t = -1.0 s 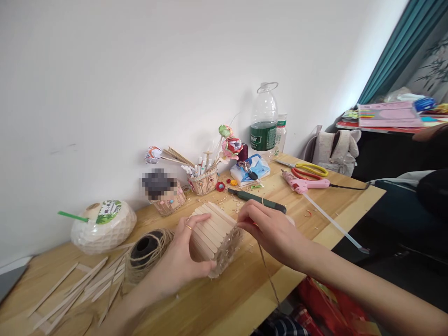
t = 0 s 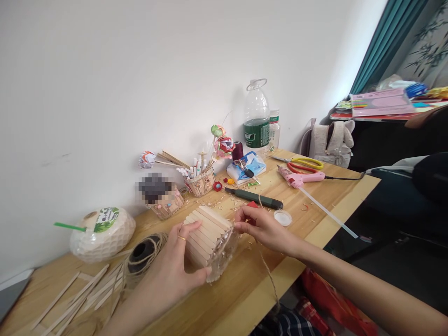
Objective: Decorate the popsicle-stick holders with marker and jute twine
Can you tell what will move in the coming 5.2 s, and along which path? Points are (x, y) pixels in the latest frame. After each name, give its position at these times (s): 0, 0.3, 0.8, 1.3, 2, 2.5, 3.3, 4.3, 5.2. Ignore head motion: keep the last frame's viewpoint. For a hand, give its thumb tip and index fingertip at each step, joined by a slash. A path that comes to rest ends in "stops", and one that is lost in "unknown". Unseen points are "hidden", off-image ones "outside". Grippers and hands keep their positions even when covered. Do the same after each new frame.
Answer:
cylindrical popsicle-stick holder: (210, 241) (212, 238) (216, 231) (209, 225) (209, 233) stops
length of jute twine: (258, 243) (258, 240) (245, 233) (226, 244) (217, 278) (199, 317) (203, 309) (197, 314) (203, 315)
left hand: (200, 262)/(199, 225) (204, 262)/(203, 223) (208, 255)/(212, 223) (208, 259)/(217, 256) (192, 296)/(197, 295) (196, 332)/(198, 320) (205, 323)/(211, 309) (197, 326)/(196, 317) (204, 320)/(208, 315)
right hand: (233, 224)/(238, 229) (238, 221)/(241, 228) (228, 216)/(233, 227) (220, 242)/(231, 250) (232, 286)/(220, 296) (201, 303)/(187, 256) (208, 317)/(191, 272) (203, 313)/(200, 306) (207, 328)/(193, 305)

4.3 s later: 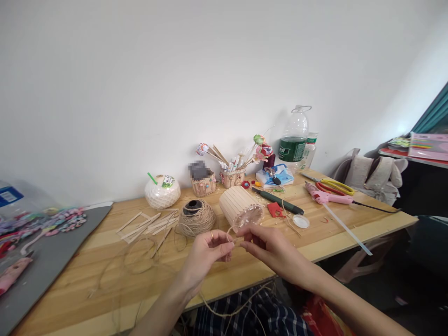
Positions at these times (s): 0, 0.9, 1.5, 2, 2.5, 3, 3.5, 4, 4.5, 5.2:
length of jute twine: (235, 242) (237, 246) (236, 248) (238, 256) (237, 258) (234, 255) (234, 259) (243, 243) (245, 236) (233, 237)
left hand: (238, 243)/(233, 245) (237, 248)/(239, 249) (239, 250)/(239, 251) (235, 253)/(231, 252) (236, 254)/(231, 254) (232, 253)/(223, 249) (234, 257)/(224, 255) (228, 253)/(227, 252) (228, 253)/(231, 255) (237, 237)/(238, 244)
right hand: (239, 241)/(235, 241) (241, 250)/(230, 240) (242, 249)/(239, 250) (241, 253)/(241, 264) (240, 259)/(239, 271) (237, 252)/(237, 253) (239, 259)/(233, 261) (250, 234)/(250, 243) (251, 222)/(253, 229) (236, 233)/(238, 225)

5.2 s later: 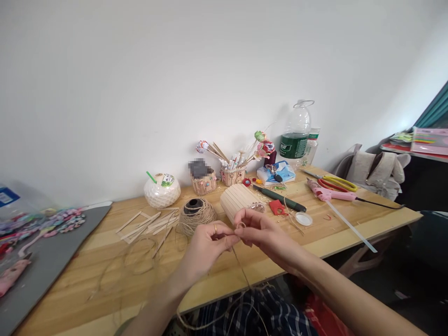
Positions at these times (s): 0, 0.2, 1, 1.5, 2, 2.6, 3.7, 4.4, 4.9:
length of jute twine: (236, 237) (234, 237) (239, 208) (234, 205) (235, 207) (239, 205) (241, 210) (239, 209) (220, 205)
left hand: (239, 237)/(241, 244) (238, 232)/(237, 239) (244, 206)/(240, 212) (235, 204)/(233, 209) (235, 205)/(234, 208) (238, 209)/(233, 205) (238, 212)/(235, 222) (240, 204)/(237, 208) (178, 174)/(181, 163)
right hand: (239, 234)/(241, 225) (246, 227)/(246, 219) (240, 195)/(247, 197) (239, 195)/(239, 199) (238, 208)/(236, 213) (244, 199)/(244, 202) (256, 168)/(260, 167) (245, 202)/(240, 199) (245, 234)/(243, 256)

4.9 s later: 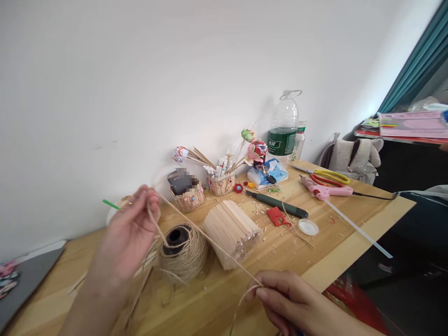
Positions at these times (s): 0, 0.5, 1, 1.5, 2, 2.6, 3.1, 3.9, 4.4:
length of jute twine: (210, 242) (190, 273) (232, 249) (236, 244) (238, 251) (243, 244) (248, 243) (247, 241) (248, 245)
left hand: (145, 202)/(145, 189) (150, 199)/(154, 186) (233, 238)/(228, 245) (234, 240)/(226, 234) (235, 235)/(226, 260) (241, 240)/(240, 255) (241, 245)/(239, 258) (241, 248)/(236, 264) (245, 260)/(249, 264)

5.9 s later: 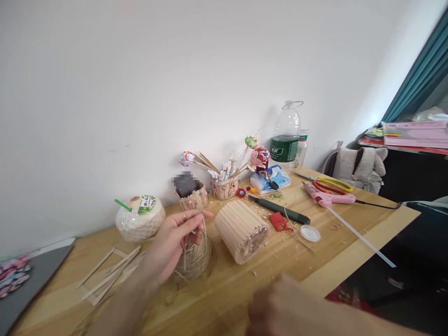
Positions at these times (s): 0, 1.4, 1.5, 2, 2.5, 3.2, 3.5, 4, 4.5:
length of jute twine: (210, 250) (226, 237) (226, 237) (232, 241) (232, 242) (236, 250) (228, 245) (218, 246) (224, 236)
left hand: (206, 216)/(209, 215) (226, 235)/(216, 230) (227, 234)/(220, 231) (230, 241)/(225, 251) (233, 246)/(227, 257) (234, 243)/(239, 246) (232, 241)/(231, 237) (218, 225)/(219, 229) (225, 235)/(226, 242)

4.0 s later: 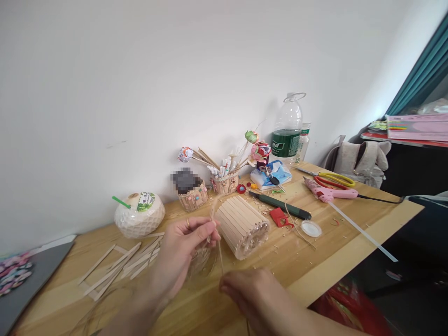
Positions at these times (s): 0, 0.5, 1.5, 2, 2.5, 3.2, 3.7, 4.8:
length of jute twine: (218, 243) (223, 233) (232, 241) (236, 243) (238, 250) (230, 249) (223, 246) (229, 242)
left hand: (218, 222)/(219, 226) (225, 232)/(226, 240) (229, 241)/(225, 234) (232, 250)/(237, 245) (238, 257)/(246, 244) (231, 234)/(232, 239) (225, 229)/(225, 235) (231, 242)/(226, 246)
right hand: (226, 291)/(228, 310) (238, 241)/(228, 241) (240, 219)/(240, 225) (257, 193)/(261, 200) (258, 194)/(258, 197) (236, 266)/(236, 285) (230, 278)/(230, 278) (257, 224)/(250, 235)

